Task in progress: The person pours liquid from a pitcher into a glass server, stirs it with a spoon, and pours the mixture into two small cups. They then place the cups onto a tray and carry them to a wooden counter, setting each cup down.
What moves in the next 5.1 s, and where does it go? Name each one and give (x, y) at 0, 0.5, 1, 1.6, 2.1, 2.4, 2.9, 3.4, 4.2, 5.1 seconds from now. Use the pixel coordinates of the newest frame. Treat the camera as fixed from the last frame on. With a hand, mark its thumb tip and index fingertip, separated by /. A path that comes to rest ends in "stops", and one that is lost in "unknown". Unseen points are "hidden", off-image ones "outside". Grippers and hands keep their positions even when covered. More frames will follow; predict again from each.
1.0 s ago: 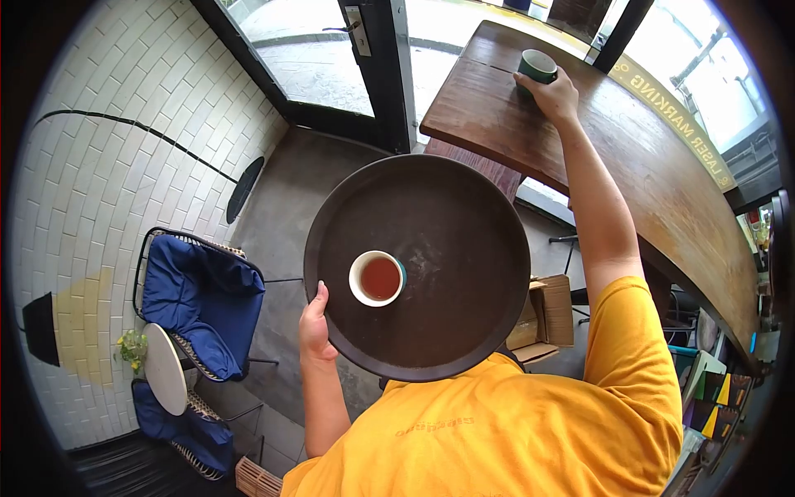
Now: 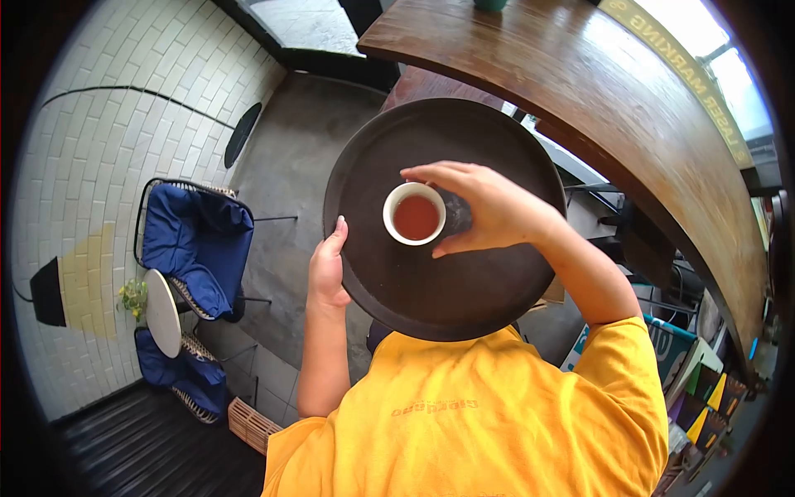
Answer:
round dark brown serving tray: (443, 261) (450, 259) (465, 265) (519, 257) (524, 237) (529, 227) (483, 205) (308, 290) (260, 476) outside
small green cup with white interior: (416, 214) (521, 253) (702, 219) (680, 116) (678, 110) (679, 113) (679, 113) (679, 113) hidden hidden
left hand: (340, 215)/(369, 210) (360, 223)/(386, 225) (411, 238)/(414, 230) (457, 238)/(469, 224) (465, 211)/(473, 199) (468, 200)/(470, 187) (352, 219)/(350, 200) (257, 368)/(256, 346) outside outside
right hand: (443, 242)/(411, 167) (495, 278)/(529, 218) (682, 212)/(706, 196) (667, 110)/(685, 110) (664, 103)/(682, 107) (664, 107)/(687, 113) (655, 211)/(631, 191) (450, 231)/(418, 217) (211, 419)/(217, 414) outside

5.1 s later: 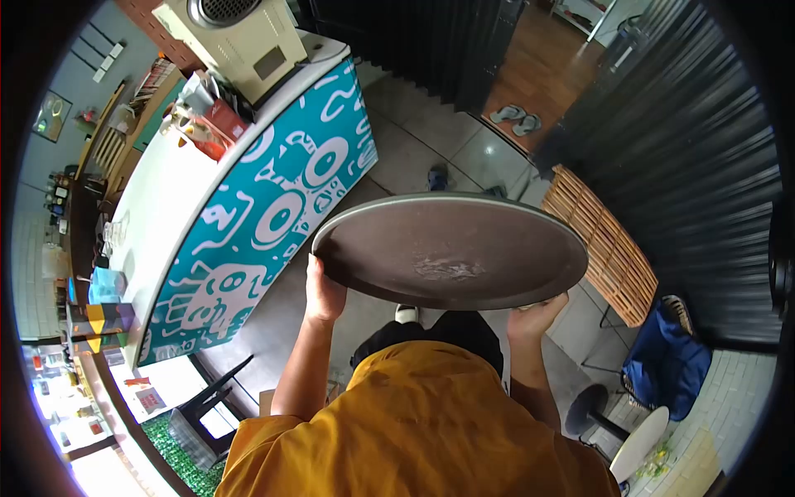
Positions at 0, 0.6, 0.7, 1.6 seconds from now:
round dark brown serving tray: (450, 251) (461, 65) (459, 46) outside
left hand: (308, 258)/(330, 225) (358, 59)/(361, 61) (354, 42)/(361, 46) outside/(312, 2)
right hand: (563, 280)/(549, 266) (543, 89)/(527, 78) (538, 65)/(521, 56) outside

